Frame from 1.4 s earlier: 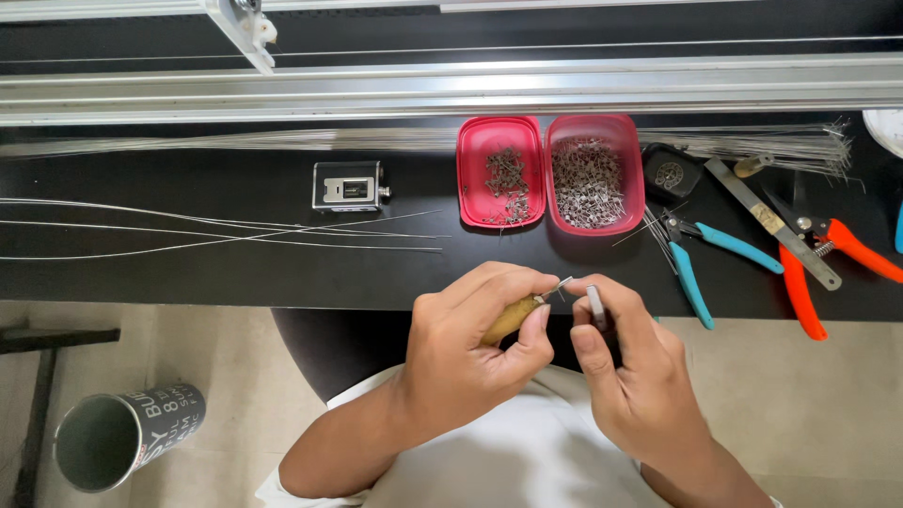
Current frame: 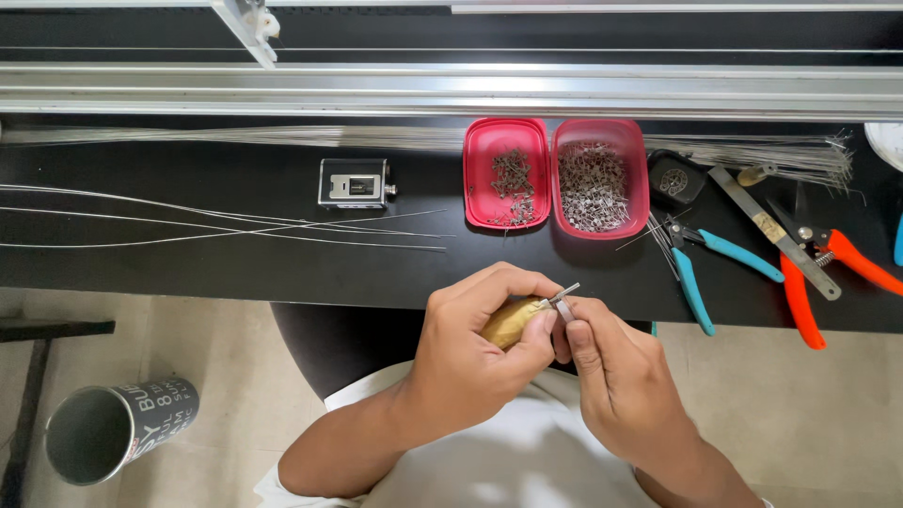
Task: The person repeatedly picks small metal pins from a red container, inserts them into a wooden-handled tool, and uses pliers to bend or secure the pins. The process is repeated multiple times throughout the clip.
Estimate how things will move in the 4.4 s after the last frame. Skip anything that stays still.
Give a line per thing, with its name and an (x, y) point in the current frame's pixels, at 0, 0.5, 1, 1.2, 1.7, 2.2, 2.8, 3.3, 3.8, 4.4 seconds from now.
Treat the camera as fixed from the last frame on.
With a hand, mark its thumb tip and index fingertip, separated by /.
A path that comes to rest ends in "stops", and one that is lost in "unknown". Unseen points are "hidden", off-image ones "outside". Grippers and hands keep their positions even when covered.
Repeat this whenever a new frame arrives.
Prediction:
wooden-handled tool: (516, 319) (514, 317) (525, 285) (539, 230) (474, 193) (494, 189) (522, 301) (526, 330) (528, 320) (539, 312)
black-handled pliers: (567, 319) (570, 322) (615, 318) (609, 323) (590, 339) (592, 338) (631, 292) (650, 311) (633, 303) (569, 312)
small coiled metal pin: (555, 301) (556, 300) (563, 276) hidden hidden hidden hidden hidden hidden hidden
small coiled metal pin: hidden hidden hidden hidden hidden hidden (584, 284) (593, 306) (573, 303) (560, 298)
left hand: (541, 315)/(554, 298) (541, 318)/(554, 304) (551, 286)/(561, 272) (548, 228)/(567, 175) (468, 205)/(460, 208) (496, 199)/(485, 201) (575, 283)/(575, 282) (563, 329)/(581, 306) (556, 316)/(571, 298) (542, 311)/(558, 296)
right hand: (575, 325)/(557, 333) (580, 325)/(558, 335) (628, 306)/(591, 313) (625, 312)/(590, 319) (603, 331)/(571, 337) (603, 330)/(572, 333) (593, 285)/(593, 276) (605, 306)/(602, 300) (576, 319)/(593, 260) (577, 321)/(557, 312)

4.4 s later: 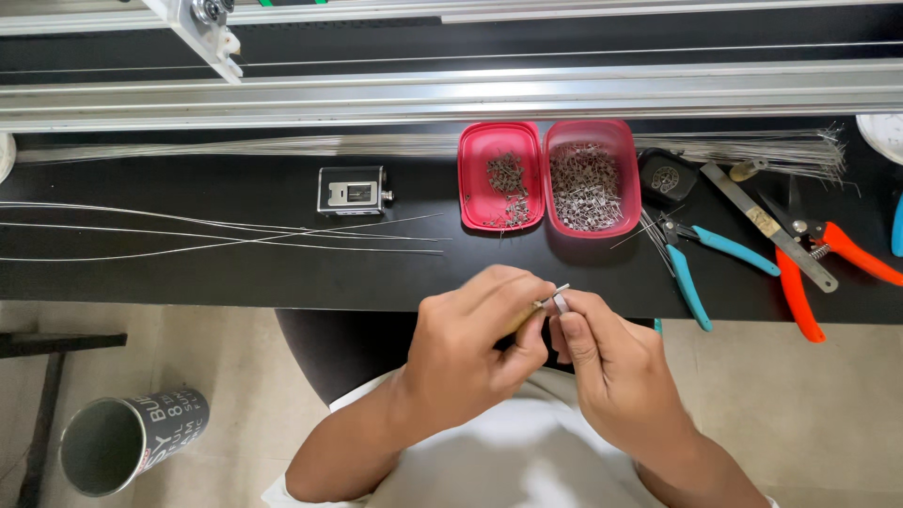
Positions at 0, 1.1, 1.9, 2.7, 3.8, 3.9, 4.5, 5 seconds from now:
wooden-handled tool: (529, 310) (512, 326) (511, 315) (461, 196) (515, 274) (519, 282) (524, 336) (514, 319)
black-handled pliers: (563, 310) (556, 319) (558, 309) (607, 310) (632, 304) (635, 310) (645, 320) (603, 312)
small coiled metal pin: hidden hidden hidden hidden (571, 293) (572, 289) (585, 310) (557, 295)
left hand: (532, 309)/(547, 294) (531, 324)/(540, 306) (532, 312)/(546, 296) (468, 203)/(455, 204) (561, 291)/(565, 270) (566, 300)/(568, 282) (555, 337)/(573, 311) (536, 314)/(546, 294)
right hand: (570, 320)/(551, 311) (565, 328)/(559, 353) (572, 313)/(561, 340) (600, 335)/(577, 310) (584, 304)/(576, 282) (588, 313)/(578, 296) (597, 306)/(592, 305) (586, 335)/(580, 280)

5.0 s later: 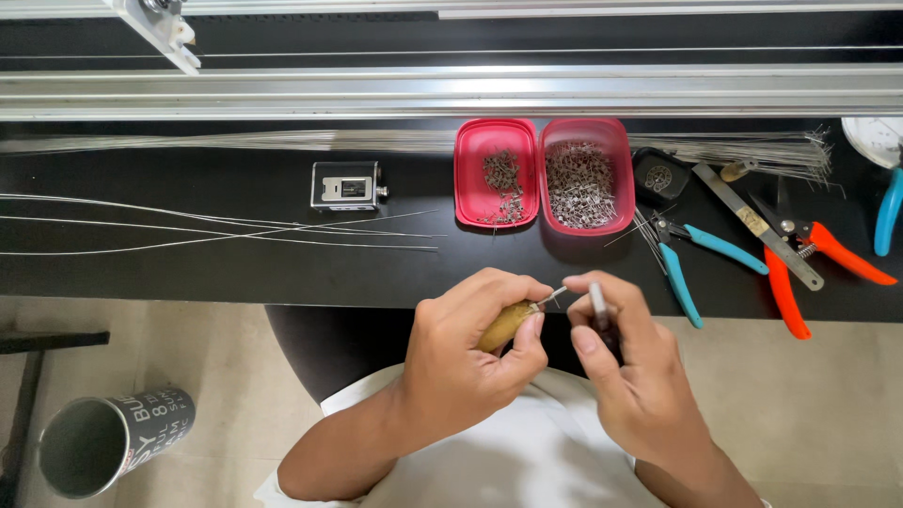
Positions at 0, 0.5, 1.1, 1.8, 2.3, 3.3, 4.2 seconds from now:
wooden-handled tool: (511, 322) (503, 320) (506, 313) (513, 319) (509, 308) (499, 192) (530, 322)
black-handled pliers: (601, 315) (558, 316) (555, 309) (558, 312) (564, 312) (594, 309) (643, 301)
left hand: (533, 316)/(544, 297) (521, 312)/(536, 295) (526, 305)/(539, 288) (534, 319)/(547, 296) (532, 307)/(547, 292) (498, 207)/(491, 195) (562, 318)/(585, 288)
right hand: (584, 338)/(577, 283) (567, 327)/(544, 311) (565, 320)/(544, 304) (568, 323)/(558, 342) (583, 314)/(558, 323) (586, 319)/(575, 323) (614, 295)/(603, 286)

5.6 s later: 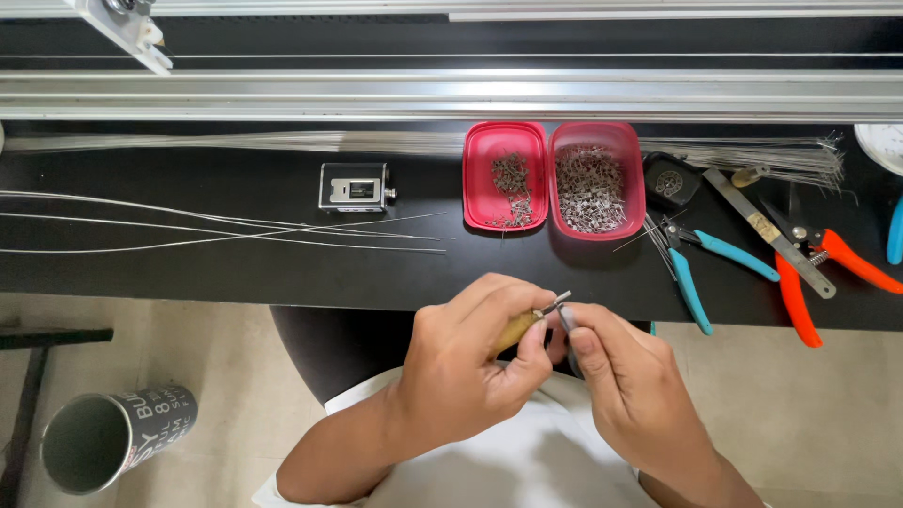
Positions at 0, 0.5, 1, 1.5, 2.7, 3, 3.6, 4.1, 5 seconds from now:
wooden-handled tool: (518, 327) (514, 332) (506, 338) (512, 322) (485, 198) (475, 233) (475, 234) (498, 291) (508, 324)
black-handled pliers: (570, 333) (560, 330) (558, 332) (567, 315) (616, 341) (615, 285) (582, 246) (615, 262) (613, 294)
small coiled metal pin: hidden hidden hidden hidden hidden (524, 232) (529, 239) (573, 264) (559, 305)
left hand: (531, 321)/(545, 302) (534, 325)/(549, 312) (532, 335)/(546, 318) (537, 319)/(550, 303) (502, 200)/(510, 197) (511, 225)/(517, 225) (511, 227)/(514, 226) (523, 281)/(542, 254) (538, 318)/(557, 298)
right hand: (579, 333)/(554, 335) (571, 339)/(554, 335) (569, 340)/(551, 350) (581, 320)/(560, 346) (584, 355)/(573, 323) (567, 277)/(569, 263) (547, 233)/(542, 230) (584, 250)/(573, 250) (570, 311)/(586, 260)

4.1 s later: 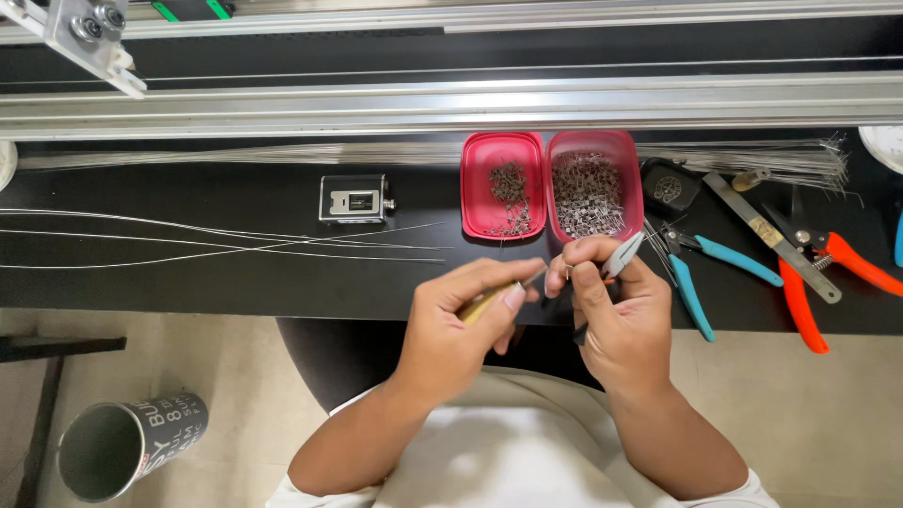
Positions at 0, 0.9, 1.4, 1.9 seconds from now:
wooden-handled tool: (492, 301) (503, 334) (498, 347) (509, 346)
black-handled pliers: (611, 270) (608, 302) (557, 335) (565, 351)
small coiled metal pin: (569, 272) (554, 314) (541, 324) (546, 323)
left hand: (517, 291)/(536, 263) (533, 328)/(551, 308) (524, 335)/(538, 316) (527, 335)/(540, 318)
right hand: (579, 258)/(569, 258) (565, 320)/(581, 268) (569, 350)/(555, 328) (574, 352)/(548, 344)

